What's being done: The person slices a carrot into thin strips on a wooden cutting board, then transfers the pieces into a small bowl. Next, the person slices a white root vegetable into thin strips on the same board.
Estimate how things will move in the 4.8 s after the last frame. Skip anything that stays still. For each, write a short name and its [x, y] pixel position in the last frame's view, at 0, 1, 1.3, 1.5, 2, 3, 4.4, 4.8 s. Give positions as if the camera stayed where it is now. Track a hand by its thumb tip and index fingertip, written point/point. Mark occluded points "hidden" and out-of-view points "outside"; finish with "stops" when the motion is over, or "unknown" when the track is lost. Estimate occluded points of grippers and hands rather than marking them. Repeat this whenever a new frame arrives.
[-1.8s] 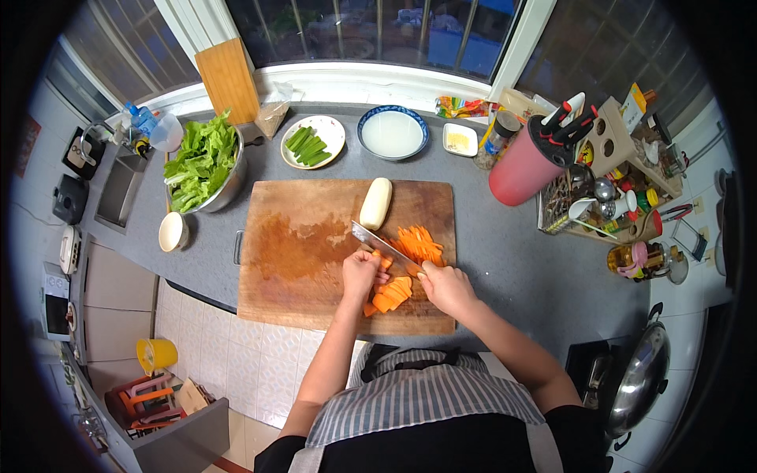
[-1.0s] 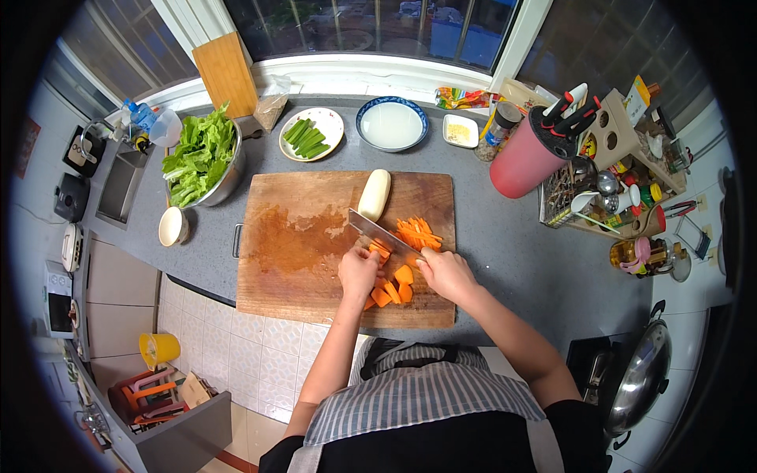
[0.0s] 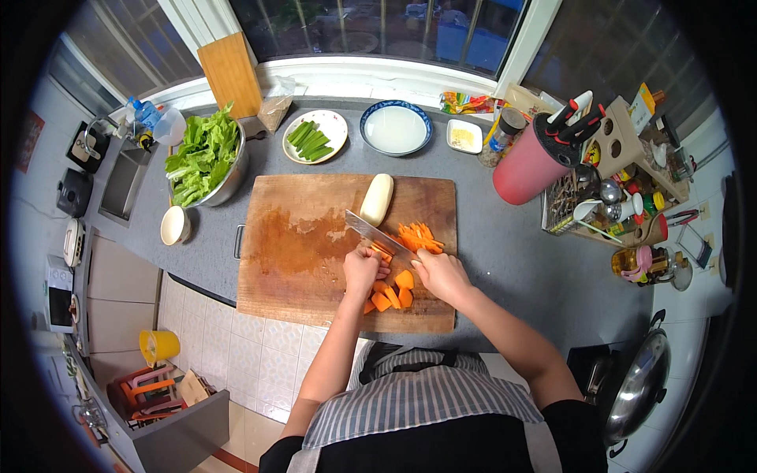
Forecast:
left hand: [378, 252]/[380, 257] [377, 258]/[380, 263] [379, 256]/[381, 260] [379, 258]/[382, 261] [379, 257]/[384, 261] [381, 254]/[383, 258] [409, 298]/[389, 273] [383, 285]/[374, 277]
right hand: [416, 262]/[425, 262] [412, 259]/[420, 259] [409, 261]/[417, 261] [409, 258]/[415, 258] [411, 261]/[419, 261] [404, 254]/[411, 253] [422, 253]/[431, 255] [419, 261]/[427, 261]

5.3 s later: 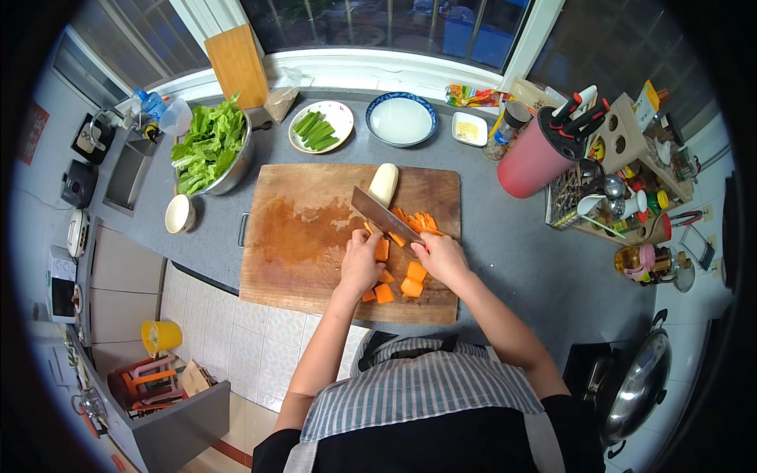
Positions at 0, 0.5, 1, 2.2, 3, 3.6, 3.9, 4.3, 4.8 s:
steel cleaver: [386, 218] [373, 226] [377, 219] [370, 215] [368, 212] [363, 214] [361, 207] [359, 215] [359, 215]
stack of carrot slices: [381, 250] [362, 253] [377, 240] stops
left hand: [381, 265]/[379, 235] [369, 261]/[355, 247] [369, 242]/[364, 248] [373, 239]/[371, 244] stops
right hand: [415, 245]/[424, 248] [406, 250]/[413, 251] [410, 244]/[417, 246] [402, 242]/[411, 243] [400, 240]/[410, 242] [394, 242]/[404, 245] [389, 236]/[398, 237] [387, 245]/[398, 246] [389, 247]/[400, 247]

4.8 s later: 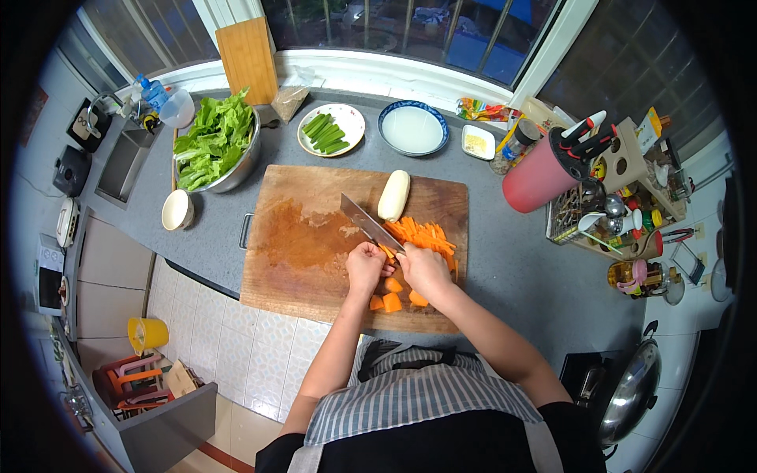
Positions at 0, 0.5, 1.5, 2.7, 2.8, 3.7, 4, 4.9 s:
steel cleaver: [370, 223] [368, 222] [373, 222] [398, 203] [398, 203] [390, 236] stops
stack of carrot slices: [419, 298] [419, 298] [419, 298] [421, 302] [421, 302] [380, 254] stops
left hand: [381, 252]/[379, 255] [381, 254]/[379, 256] [381, 254]/[381, 261] [419, 293]/[422, 285] [419, 292]/[421, 285] [374, 254]/[366, 245] [374, 255]/[370, 254] [384, 254]/[380, 260]
right hand: [400, 256]/[409, 258] [399, 255]/[408, 255] [400, 252]/[410, 253] [424, 239]/[430, 241] [423, 240]/[430, 242] [415, 266]/[423, 268] [417, 271]/[425, 273] [410, 271]/[419, 275]

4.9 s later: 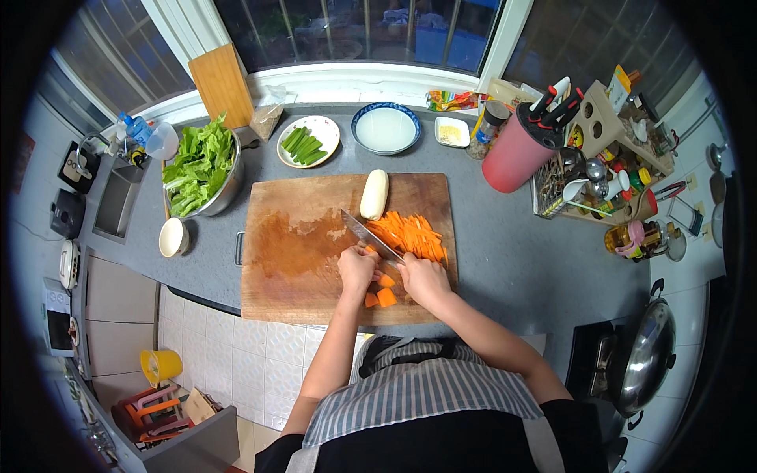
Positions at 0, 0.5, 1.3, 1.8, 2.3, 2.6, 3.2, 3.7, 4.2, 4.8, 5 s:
steel cleaver: [371, 236] [368, 239] [366, 240] [373, 248] [371, 245] [366, 242] [366, 242] [365, 245] [371, 246] [387, 240] [384, 245]
small carrot piece: [386, 280] [386, 280] [386, 280] [386, 280] [386, 280] [386, 280] [386, 280] [386, 280] [385, 280] [374, 255] [374, 257]
left hand: [374, 253]/[371, 259] [372, 254]/[370, 259] [371, 255]/[369, 260] [371, 256]/[370, 261] [367, 257]/[368, 262] [367, 258]/[368, 263] [367, 261]/[368, 265] [367, 262]/[369, 266] [379, 278]/[378, 270] [372, 260]/[366, 268] [370, 257]/[365, 269]
right hand: [399, 265]/[410, 267] [399, 269]/[409, 270] [396, 268]/[406, 267] [407, 272]/[416, 272] [404, 270]/[412, 269] [398, 269]/[407, 268] [398, 269]/[407, 269] [397, 270]/[406, 269] [406, 266]/[414, 266] [416, 264]/[425, 266] [416, 269]/[425, 271]

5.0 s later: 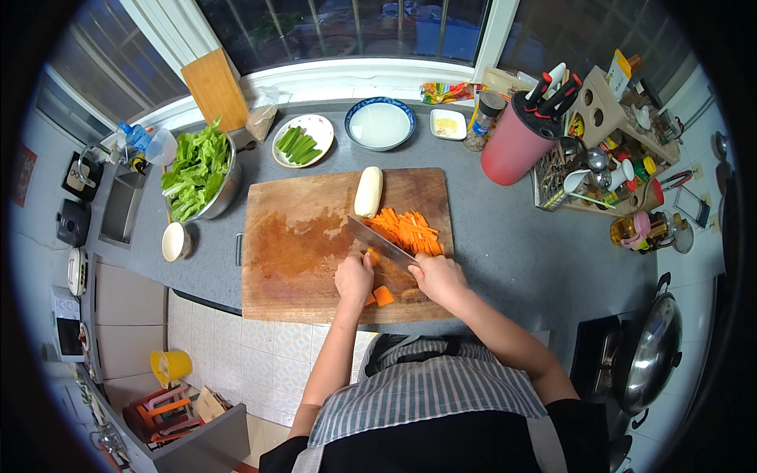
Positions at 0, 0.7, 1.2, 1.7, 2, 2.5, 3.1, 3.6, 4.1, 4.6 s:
steel cleaver: [381, 242] [371, 241] [371, 248] [372, 250] [381, 236] [381, 243] [372, 252] [369, 255] [364, 249] [361, 244]
square carrot slice: [382, 296] [382, 296] [382, 296] [382, 296] [383, 295] [368, 265] stops
left hand: [369, 254]/[364, 266] [373, 256]/[367, 262] [373, 259]/[369, 265] [373, 262]/[370, 268] [385, 298]/[374, 282] [363, 261]/[355, 262] [370, 260]/[366, 267] stops
right hand: [413, 266]/[423, 268] [401, 269]/[411, 270] [403, 274]/[414, 275] [401, 273]/[412, 274] [409, 266]/[418, 267] [413, 268]/[421, 268] [403, 280]/[414, 279] [399, 279]/[410, 281] [395, 277]/[406, 278] [391, 273]/[402, 273]

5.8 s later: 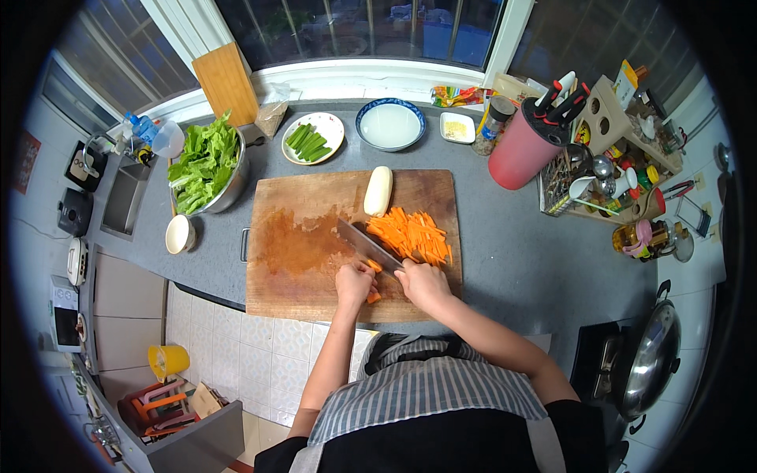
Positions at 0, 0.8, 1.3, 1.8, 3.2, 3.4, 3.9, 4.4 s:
steel cleaver: [369, 246] [376, 249] [376, 251] [376, 250] [375, 244] [371, 253] [368, 251] [400, 221]
carrot slice: [373, 297] [373, 293] [374, 267] [377, 263] [374, 268] hidden hidden hidden
left hand: [371, 268]/[372, 273] [374, 294]/[366, 286] [370, 270]/[368, 277] [377, 267]/[373, 270] [372, 266]/[375, 272] [375, 266]/[375, 272] [374, 268]/[375, 273] [375, 246]/[373, 245]
right hand: [398, 273]/[409, 274] [405, 276]/[414, 277] [411, 275]/[420, 275] [412, 273]/[422, 274] [405, 270]/[414, 272] [402, 275]/[411, 276] [399, 275]/[409, 277] [419, 253]/[427, 259]

